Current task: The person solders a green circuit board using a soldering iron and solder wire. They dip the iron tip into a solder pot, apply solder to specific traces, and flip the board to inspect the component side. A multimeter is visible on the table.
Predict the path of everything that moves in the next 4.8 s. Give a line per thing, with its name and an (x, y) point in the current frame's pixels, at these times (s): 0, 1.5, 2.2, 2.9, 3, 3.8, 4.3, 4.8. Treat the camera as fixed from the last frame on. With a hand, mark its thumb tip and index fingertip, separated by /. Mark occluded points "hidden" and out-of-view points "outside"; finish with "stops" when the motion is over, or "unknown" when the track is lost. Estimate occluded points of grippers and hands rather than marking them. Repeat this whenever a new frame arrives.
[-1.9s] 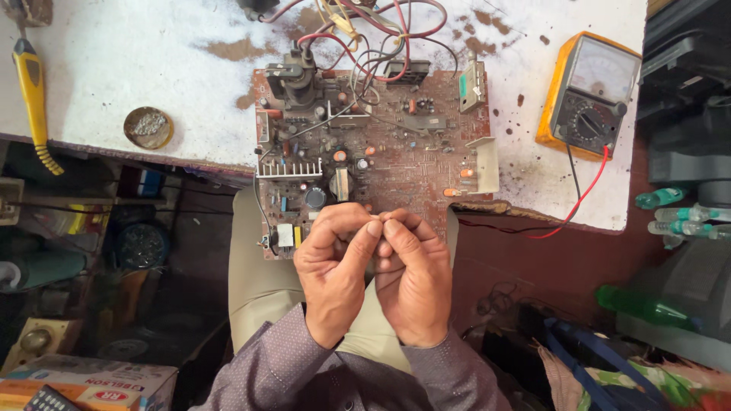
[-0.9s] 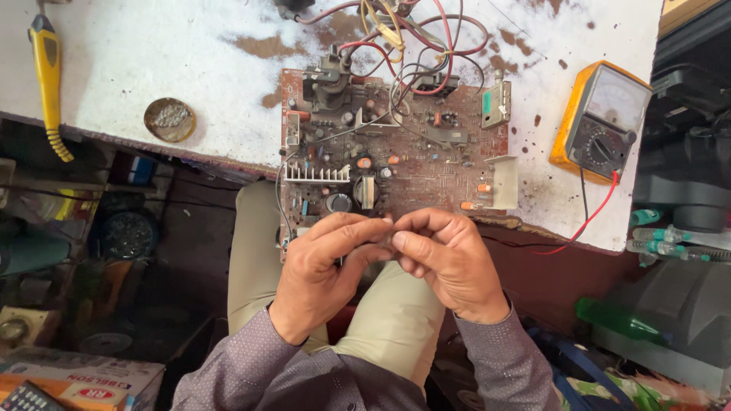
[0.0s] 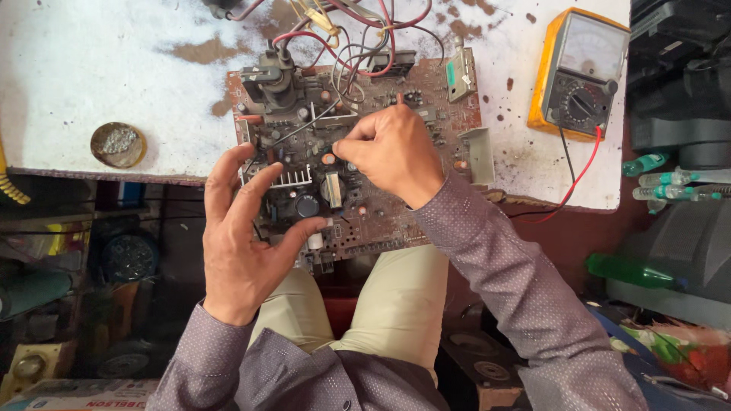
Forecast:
green and brown circuit board: (360, 160) (352, 139) (355, 148) (358, 153) (358, 153) (359, 150) (363, 154) (365, 143)
tiny electronic component: (335, 148) (355, 142) (347, 145) (321, 145) (320, 145) (323, 147) hidden hidden
left hand: (323, 224)/(277, 169) (323, 219)/(278, 161) (322, 221)/(276, 165) (314, 227)/(271, 172) (314, 227)/(270, 172) (317, 224)/(273, 169) (384, 216)/(327, 153) (385, 172)/(323, 131)
right hand: (339, 146)/(348, 149) (360, 139)/(369, 150) (353, 143)/(356, 148) (328, 145)/(338, 153) (326, 146)/(335, 153) (328, 146)/(333, 151) (480, 149)/(497, 123) (462, 159)/(481, 129)

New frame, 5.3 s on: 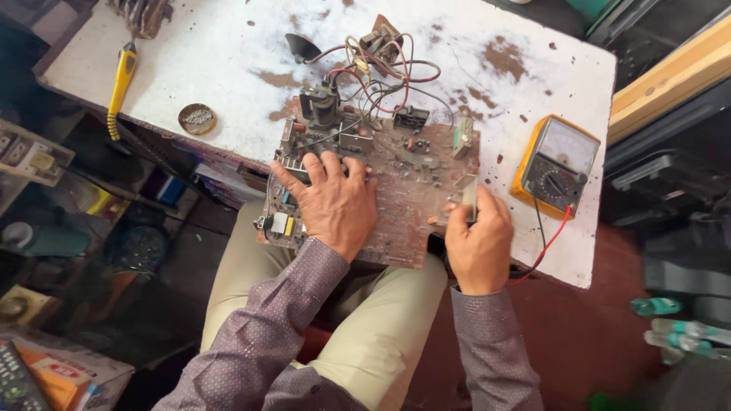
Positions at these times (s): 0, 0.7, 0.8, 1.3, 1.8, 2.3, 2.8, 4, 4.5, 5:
green and brown circuit board: (375, 183) (368, 66) (361, 100) hidden hidden hidden hidden hidden hidden hidden
yellow soldering iron: (126, 69) (126, 69) (126, 69) (113, 66) (100, 63) (59, 134) (665, 408) (550, 300) stops
right hand: (463, 200)/(475, 184) (261, 61)/(258, 63) (221, 113)/(223, 117) unknown

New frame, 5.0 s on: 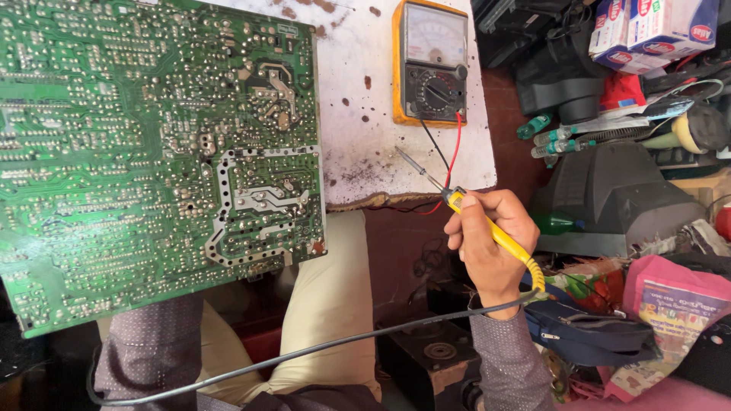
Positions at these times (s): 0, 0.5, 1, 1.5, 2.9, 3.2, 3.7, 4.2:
yellow soldering iron: (468, 210) (463, 216) (465, 212) (376, 188) (368, 178) (368, 177) (370, 177) (481, 197)
right hand: (468, 198)/(465, 203) (464, 201)/(459, 208) (476, 198)/(466, 208) (387, 172)/(376, 187) (381, 163)/(374, 174) (381, 162)/(373, 172) (383, 162)/(373, 172) (501, 176)/(485, 186)

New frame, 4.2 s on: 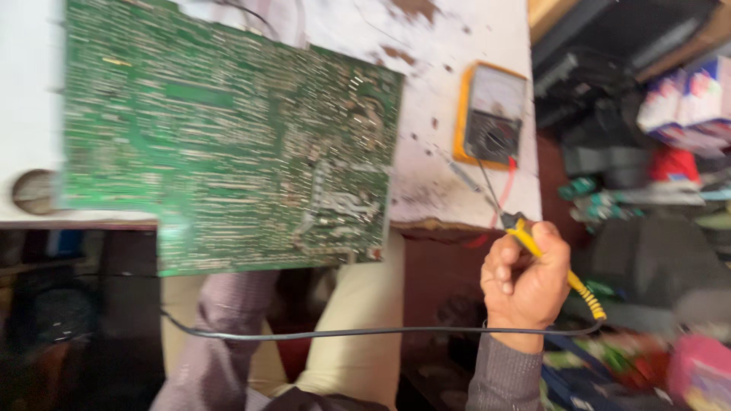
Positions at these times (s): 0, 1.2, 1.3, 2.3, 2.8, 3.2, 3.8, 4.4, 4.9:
yellow soldering iron: (527, 240) (512, 259) (513, 260) (462, 223) (419, 204) stops
right hand: (549, 223)/(531, 230) (519, 247)/(510, 259) (522, 247)/(513, 261) (478, 209)/(463, 219) (432, 190)/(422, 202) stops

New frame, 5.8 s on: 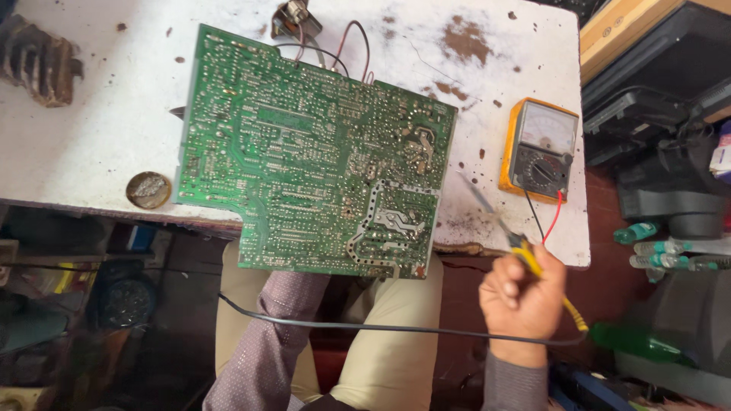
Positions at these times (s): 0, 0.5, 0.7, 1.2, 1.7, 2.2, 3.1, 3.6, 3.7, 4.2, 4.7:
yellow soldering iron: (528, 258) (523, 299) (523, 301) (546, 298) outside (530, 331) (492, 312) (492, 313) (487, 313) (473, 288) (467, 283)
right hand: (544, 248)/(528, 251) (542, 296)/(524, 305) (543, 298)/(524, 308) (568, 295)/(545, 301) outside (550, 329)/(544, 299) (504, 310)/(489, 293) (503, 309)/(491, 290) (495, 308)/(485, 292) (488, 282)/(471, 272) (485, 275)/(468, 265)

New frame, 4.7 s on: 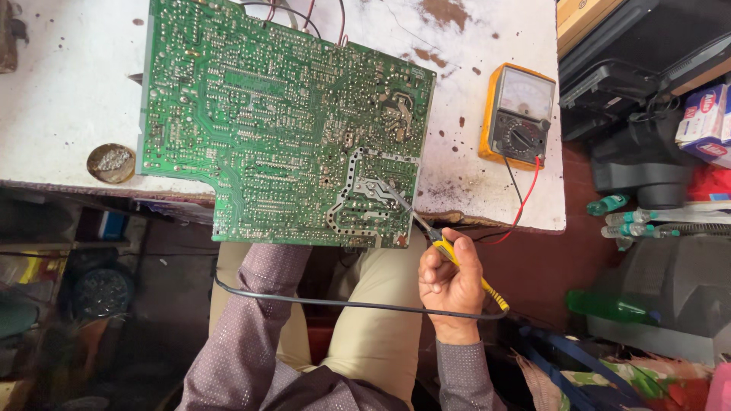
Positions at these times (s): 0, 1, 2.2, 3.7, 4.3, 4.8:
yellow soldering iron: (449, 251) (445, 253) (446, 255) (414, 234) (416, 239) (531, 242)
right hand: (466, 243)/(449, 234) (461, 247)/(446, 238) (459, 248)/(444, 239) (354, 256)/(396, 234) (364, 250)/(398, 240) (552, 261)/(546, 227)

